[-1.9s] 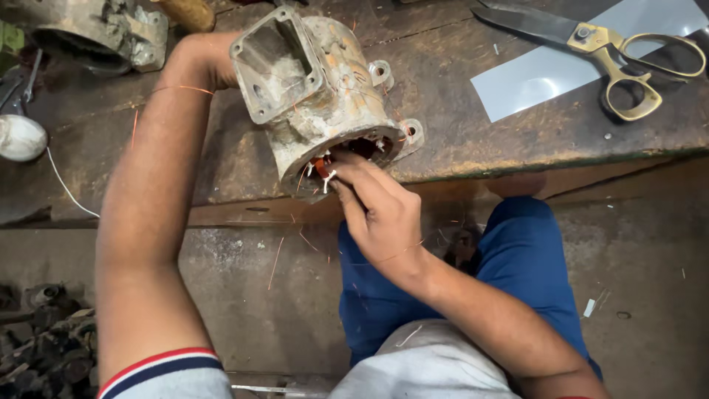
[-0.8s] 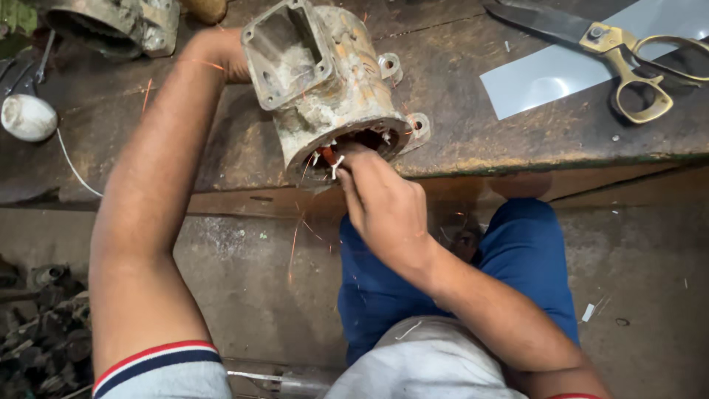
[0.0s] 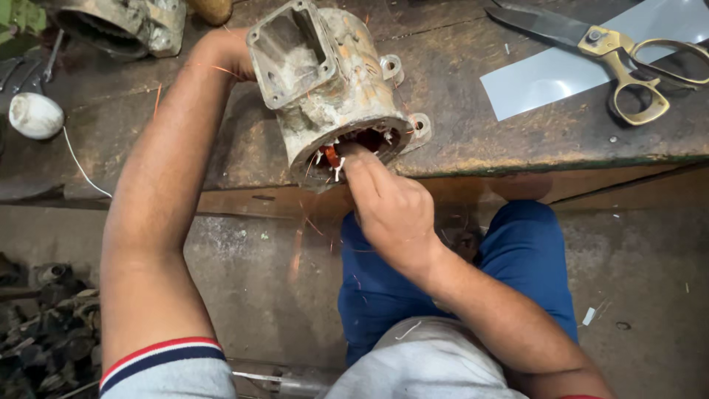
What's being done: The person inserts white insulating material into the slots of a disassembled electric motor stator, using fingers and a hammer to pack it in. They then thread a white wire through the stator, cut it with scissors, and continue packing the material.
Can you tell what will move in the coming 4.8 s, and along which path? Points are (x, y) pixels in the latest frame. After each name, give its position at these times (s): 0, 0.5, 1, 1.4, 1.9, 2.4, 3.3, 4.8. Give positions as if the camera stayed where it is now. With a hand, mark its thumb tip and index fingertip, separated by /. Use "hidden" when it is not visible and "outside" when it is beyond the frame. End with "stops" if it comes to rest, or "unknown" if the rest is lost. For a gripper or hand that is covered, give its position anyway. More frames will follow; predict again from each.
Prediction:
grey motor stator housing with copper windings: (338, 94) (330, 96) (340, 96) (345, 97) (349, 89) (344, 83) (298, 135) (298, 135)
large brass-handled scissors: (607, 47) (607, 47) (607, 47) (607, 47) (607, 47) (607, 47) (607, 47) (512, 216)
white insulation sheet: (574, 65) (574, 65) (574, 65) (574, 65) (574, 65) (574, 65) (574, 65) (633, 160)
left hand: (288, 82)/(295, 73) (286, 74)/(298, 57) (289, 80)/(301, 67) (296, 78)/(307, 66) (305, 73)/(313, 53) (314, 74)/(326, 47) (180, 114)/(167, 107) (494, 170)/(491, 157)
right hand: (360, 185)/(353, 160) (348, 183)/(349, 168) (363, 178)/(360, 162) (370, 186)/(359, 161) (371, 179)/(364, 158) (355, 161)/(360, 153) (582, 149)/(597, 130) (488, 276)/(494, 263)

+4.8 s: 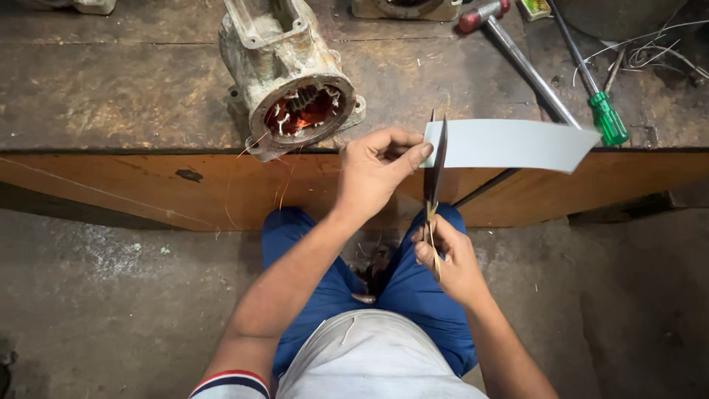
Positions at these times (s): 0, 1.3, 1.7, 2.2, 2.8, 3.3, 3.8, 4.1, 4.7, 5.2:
grey motor stator housing with copper windings: (288, 75) (288, 75) (288, 75) (288, 75) (291, 82) (296, 90) (295, 93) (296, 96) (293, 92) (293, 87)
large brass-handled scissors: (433, 199) (460, 67) stops
white insulation sheet: (510, 145) (446, 62) stops
small folded white insulation strip: (430, 145) (370, 226) (359, 229) (335, 217) (316, 175) (315, 165) (307, 167) (301, 164) (310, 168) (302, 156)
left hand: (425, 148)/(422, 141) (354, 234)/(367, 222) (348, 226)/(347, 217) (320, 230)/(321, 212) (251, 74)/(271, 60) (265, 82)/(275, 57) (257, 105)/(271, 91) (257, 100)/(272, 80) (254, 91)/(267, 70) (254, 92)/(269, 71)
right hand: (415, 246)/(419, 243) (384, 223)/(377, 216) (368, 239)/(369, 221) (359, 234)/(345, 206) (300, 168)/(309, 122) (297, 150)/(305, 125) (292, 155)/(303, 128) (296, 154)/(302, 136) (293, 153)/(301, 130) (295, 147)/(299, 128)

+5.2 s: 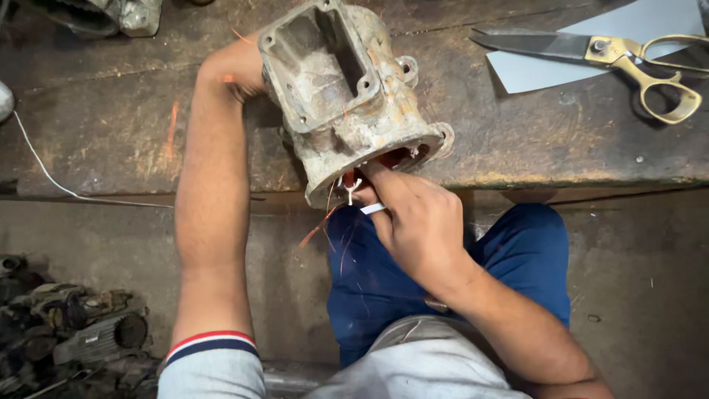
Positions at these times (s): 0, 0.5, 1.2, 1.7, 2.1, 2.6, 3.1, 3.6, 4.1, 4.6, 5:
grey motor stator housing with copper windings: (350, 102) (352, 104) (351, 104) (351, 104) (356, 106) (352, 104) (354, 105) (354, 104) (362, 113) (356, 102) (357, 97)
small folded white insulation strip: (372, 208) (376, 219) (369, 219) (424, 218) (388, 183) hidden hidden hidden (371, 178) stops
left hand: (301, 86)/(314, 52) (303, 83)/(314, 52) (304, 76)/(315, 36) (307, 82)/(316, 56) (307, 89)/(316, 60) (307, 91)/(320, 56) (307, 91)/(320, 58) (308, 84)/(320, 51) (317, 81)/(327, 61) (305, 70)/(312, 27) (304, 85)/(314, 46)
right hand: (363, 196)/(366, 172) (363, 195)/(369, 172) (381, 194)/(368, 169) (419, 220)/(423, 204) (402, 198)/(409, 181) (373, 174)/(382, 168) (375, 178)/(389, 179) (372, 169)/(387, 175) (405, 214)/(381, 183) (398, 211)/(375, 180) (399, 217)/(378, 187)

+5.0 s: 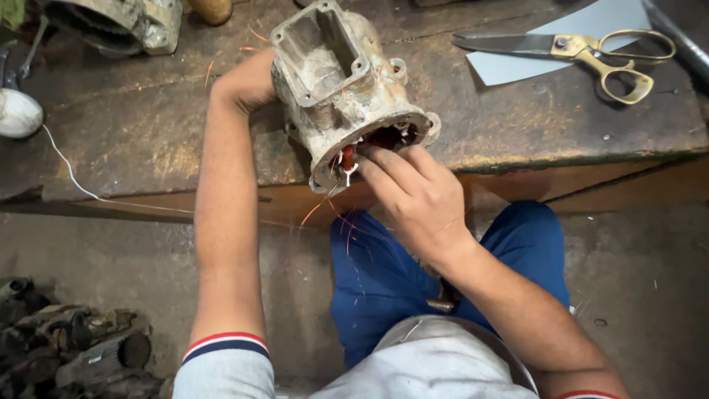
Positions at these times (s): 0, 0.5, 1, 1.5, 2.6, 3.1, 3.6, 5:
grey motor stator housing with copper windings: (350, 95) (350, 99) (357, 100) (355, 100) (351, 97) (378, 102) (391, 77) (357, 89)
left hand: (309, 98)/(318, 68) (311, 93)/(321, 70) (310, 93)/(320, 57) (310, 92)/(325, 57) (307, 73)/(315, 36) (338, 37)/(343, 16) (374, 10)/(369, 15) (357, 134)/(309, 93)
right hand: (383, 191)/(365, 161) (381, 197)/(362, 164) (378, 198)/(364, 163) (370, 201)/(364, 163) (389, 207)/(366, 161) (511, 93)/(510, 83) (504, 91)/(508, 82) (424, 109)/(432, 61)

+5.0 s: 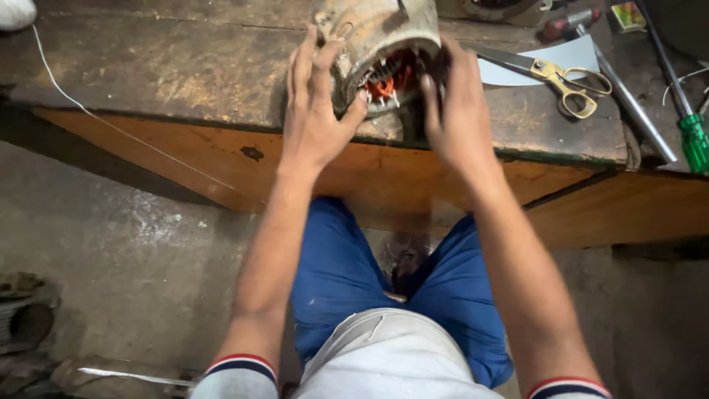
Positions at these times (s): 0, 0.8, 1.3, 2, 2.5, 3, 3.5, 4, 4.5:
grey motor stator housing with copper windings: (379, 50) (383, 57) (386, 60) (386, 52) (385, 43) (399, 42) (411, 41) (409, 35) (405, 38)
left hand: (364, 96)/(337, 41) (385, 106)/(367, 107) (383, 116)/(380, 111) (337, 7)/outside (451, 129)/(392, 71) (458, 149)/(454, 103) (379, 90)/(359, 36) (385, 93)/(382, 84) (381, 82)/(370, 90)
right hand: (429, 82)/(446, 40) (412, 108)/(423, 86) (412, 108)/(419, 91) (423, 115)/(448, 64) (438, 21)/outside (455, 6)/outside (452, 68)/(449, 23) (406, 112)/(415, 89) (401, 113)/(422, 95)

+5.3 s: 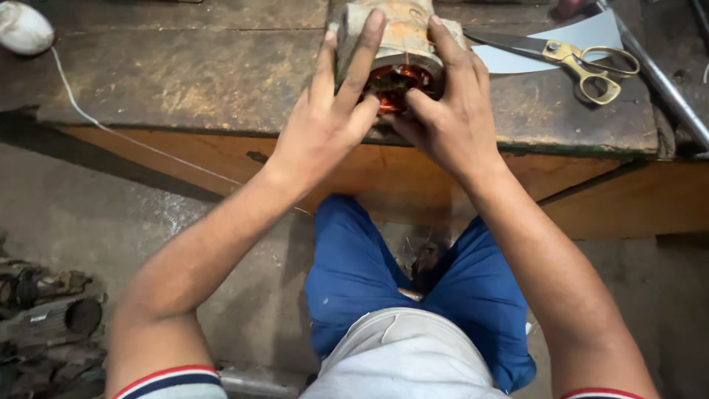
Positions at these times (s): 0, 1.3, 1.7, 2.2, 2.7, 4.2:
red-headed hammer with steel handle: (631, 47) (631, 47) (678, 15) (416, 149) (411, 140) (442, 135)
left hand: (358, 100)/(348, 102) (365, 118)/(338, 86) (371, 99)/(325, 44) (374, 104)/(328, 49) stops
right hand: (395, 123)/(416, 101) (637, 79)/(640, 58) (702, 102)/outside (466, 208)/(442, 173) (459, 206)/(429, 170) (412, 192)/(427, 162)

